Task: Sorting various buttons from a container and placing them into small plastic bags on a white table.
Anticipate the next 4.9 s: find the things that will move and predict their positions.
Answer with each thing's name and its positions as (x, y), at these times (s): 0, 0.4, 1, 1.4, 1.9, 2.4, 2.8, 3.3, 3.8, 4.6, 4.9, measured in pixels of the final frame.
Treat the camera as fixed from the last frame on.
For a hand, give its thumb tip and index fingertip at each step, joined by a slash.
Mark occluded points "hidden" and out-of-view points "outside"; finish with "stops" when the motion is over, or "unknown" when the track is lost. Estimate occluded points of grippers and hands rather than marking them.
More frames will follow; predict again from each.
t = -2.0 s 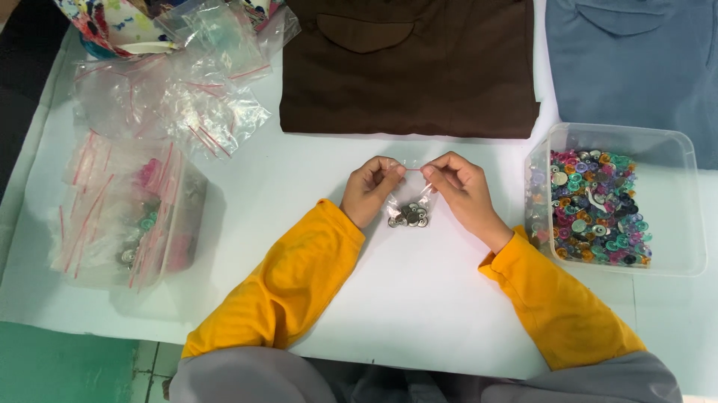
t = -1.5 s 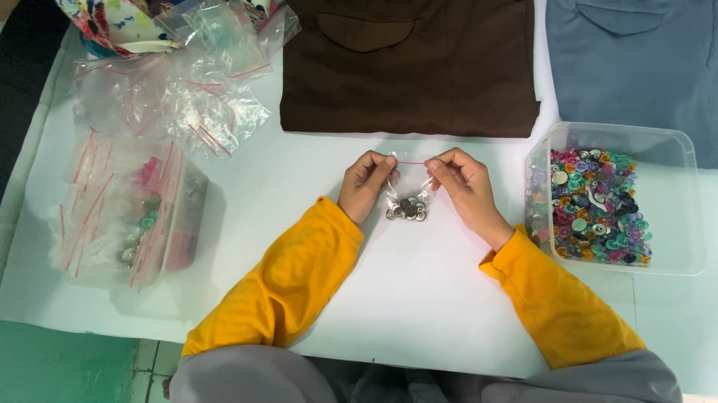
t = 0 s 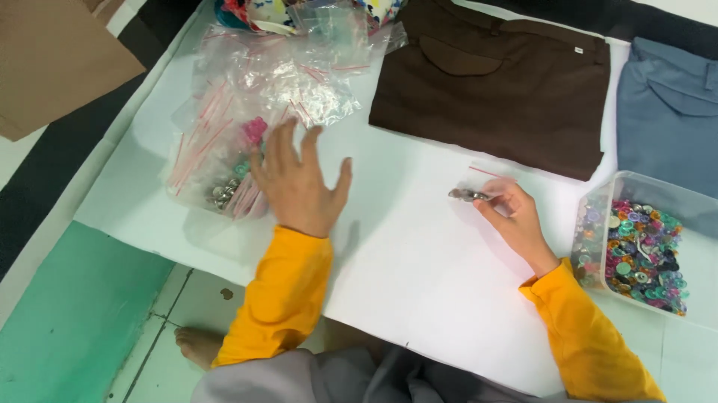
small zip bag of metal buttons: (477, 188) (482, 177) (541, 197) (461, 231) (422, 242) (442, 243) (429, 247) (435, 252) (449, 254) (448, 259) (454, 249)
clear tub of bagged buttons: (224, 162) (248, 155) (438, 243) (436, 242) (437, 244) (438, 245) (437, 242) (437, 244) (440, 245) (442, 244) (449, 241)
left hand: (344, 159)/(318, 129) (277, 178)/(280, 175) (424, 283)/(438, 280) (415, 335)/(405, 271) (382, 293)/(397, 259) (380, 294)/(394, 259) (377, 252)/(390, 250) (429, 303)/(425, 265) (435, 274)/(424, 284) (430, 287)/(427, 282) (452, 298)/(450, 262)
right hand: (475, 203)/(484, 188) (474, 198)/(484, 186) (527, 230)/(533, 205) (458, 260)/(466, 247) (434, 268)/(431, 246) (460, 256)/(455, 251) (441, 270)/(437, 259) (444, 267)/(450, 270) (458, 272)/(444, 252) (462, 263)/(451, 263) (467, 272)/(459, 237)

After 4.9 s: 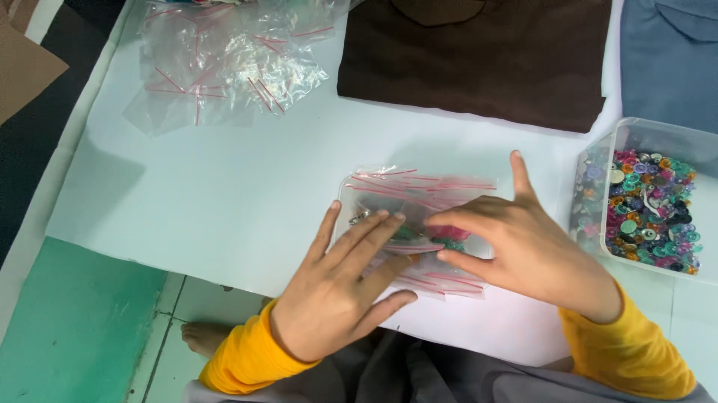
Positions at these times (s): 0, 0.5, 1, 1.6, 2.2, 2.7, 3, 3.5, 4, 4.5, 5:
clear tub of bagged buttons: (413, 229) (413, 229) (406, 229) (380, 177) (385, 182) (377, 175) (378, 176) (378, 175) (374, 175) (372, 175) (366, 174)
left hand: (415, 296)/(412, 255) (382, 207)/(391, 166) (384, 205)/(388, 171) (348, 190)/(313, 154) (366, 162)/(350, 156) (342, 156)/(343, 163) (359, 166)/(347, 156) (355, 164)/(345, 155) (346, 165)/(340, 161) (348, 164)/(334, 155) (348, 205)/(331, 147)
right hand: (438, 260)/(427, 222) (419, 269)/(400, 224) (441, 282)/(417, 233) (462, 172)/(458, 135) (411, 144)/(382, 85) (395, 130)/(387, 120) (398, 140)/(388, 124) (389, 126)/(381, 117) (379, 202)/(366, 196) (407, 161)/(403, 171) (411, 153)/(389, 143)

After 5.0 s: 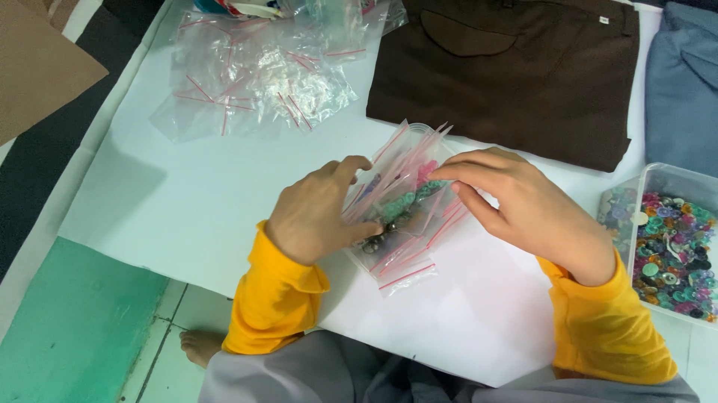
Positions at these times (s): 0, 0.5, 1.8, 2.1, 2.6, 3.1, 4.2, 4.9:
clear tub of bagged buttons: (404, 204) (393, 203) (312, 195) (254, 178) (248, 172) stops
left hand: (379, 231)/(365, 172) (346, 223)/(348, 180) (313, 273)/(223, 217) (271, 246)/(180, 213) (271, 237)/(189, 225) (359, 237)/(340, 202) (686, 287)/outside (629, 229)/(643, 218)
right hand: (455, 188)/(431, 176) (405, 206)/(408, 171) (413, 151)/(359, 151) (329, 131)/(295, 129) (314, 124)/(286, 122) (346, 183)/(340, 172) outside (658, 267)/(677, 225)

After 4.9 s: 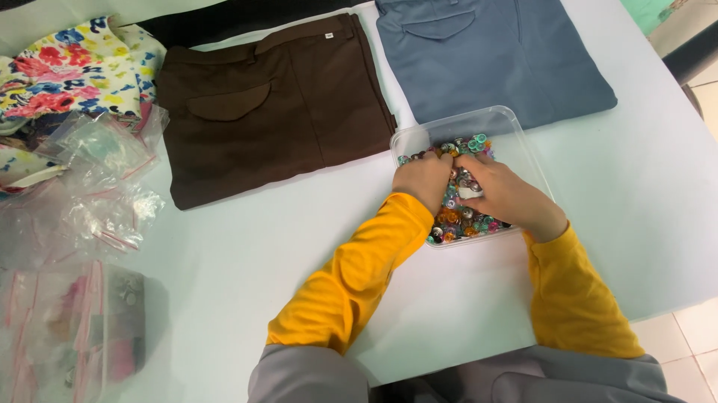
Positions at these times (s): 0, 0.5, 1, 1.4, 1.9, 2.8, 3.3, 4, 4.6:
teal button: hidden hidden hidden hidden hidden hidden (401, 173) (313, 227) (315, 226)
left hand: (436, 182)/(439, 168) (438, 152)/(455, 144) (438, 156)/(459, 145) (447, 177)/(469, 134) (449, 199)/(455, 181) (437, 149)/(462, 142) (397, 178)/(400, 164) (308, 232)/(308, 224) (313, 232)/(310, 221)
right hand: (456, 205)/(451, 165) (478, 160)/(477, 144) (485, 150)/(476, 141) (482, 151)/(473, 134) (477, 179)/(465, 161) (490, 152)/(478, 145) (406, 264)/(394, 266) (329, 222)/(322, 217) (337, 221)/(327, 200)

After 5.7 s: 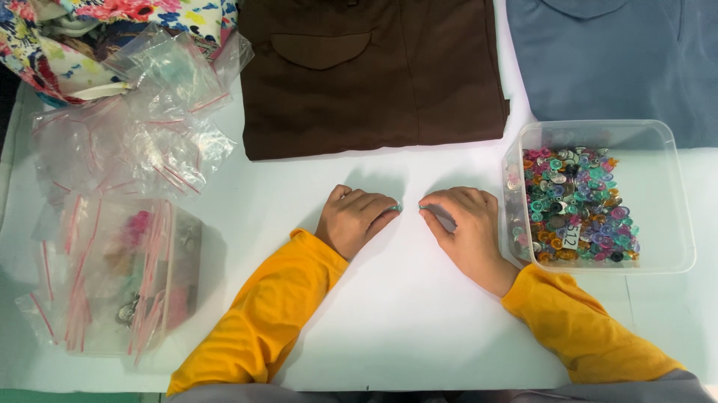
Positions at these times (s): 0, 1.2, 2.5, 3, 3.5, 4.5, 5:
left hand: (393, 210)/(391, 206) (497, 265)/(502, 248) (553, 173)/(565, 168) (544, 174)/(565, 142) (543, 181)/(549, 183) (534, 190)/(535, 193) (585, 186)/(607, 168)
right hand: (425, 211)/(423, 206) (491, 249)/(495, 234) (597, 167)/(597, 155) (604, 159)/(593, 153) (573, 199)/(574, 177) (577, 195)/(578, 192) (622, 165)/(625, 149)

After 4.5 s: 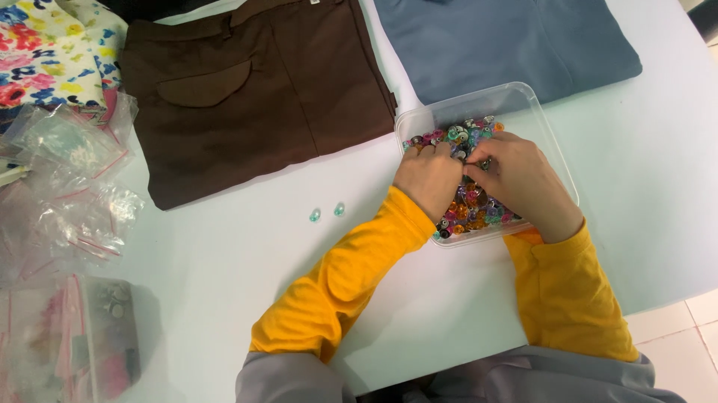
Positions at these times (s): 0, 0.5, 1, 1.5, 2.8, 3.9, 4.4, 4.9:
teal button: (315, 215) (315, 215) (315, 215) (315, 215) (315, 215) (301, 223) (289, 222) (286, 225)
teal button: hidden (487, 128) (409, 216) (302, 255) (324, 218) (327, 216) hidden hidden
teal button: hidden hidden hidden (265, 229) (264, 226) hidden hidden (252, 237)
left hand: (444, 171)/(445, 173) (469, 161)/(477, 140) (393, 199)/(391, 193) (268, 233)/(262, 221) (263, 234)/(263, 221) (292, 233)/(284, 219) (289, 237)/(280, 218) (262, 238)/(263, 226)
right hand: (473, 169)/(474, 165) (490, 134)/(483, 120) (414, 231)/(408, 210) (303, 259)/(297, 250) (307, 229)/(302, 211) (333, 220)/(326, 213) (304, 234)/(298, 215) (312, 228)/(310, 219)

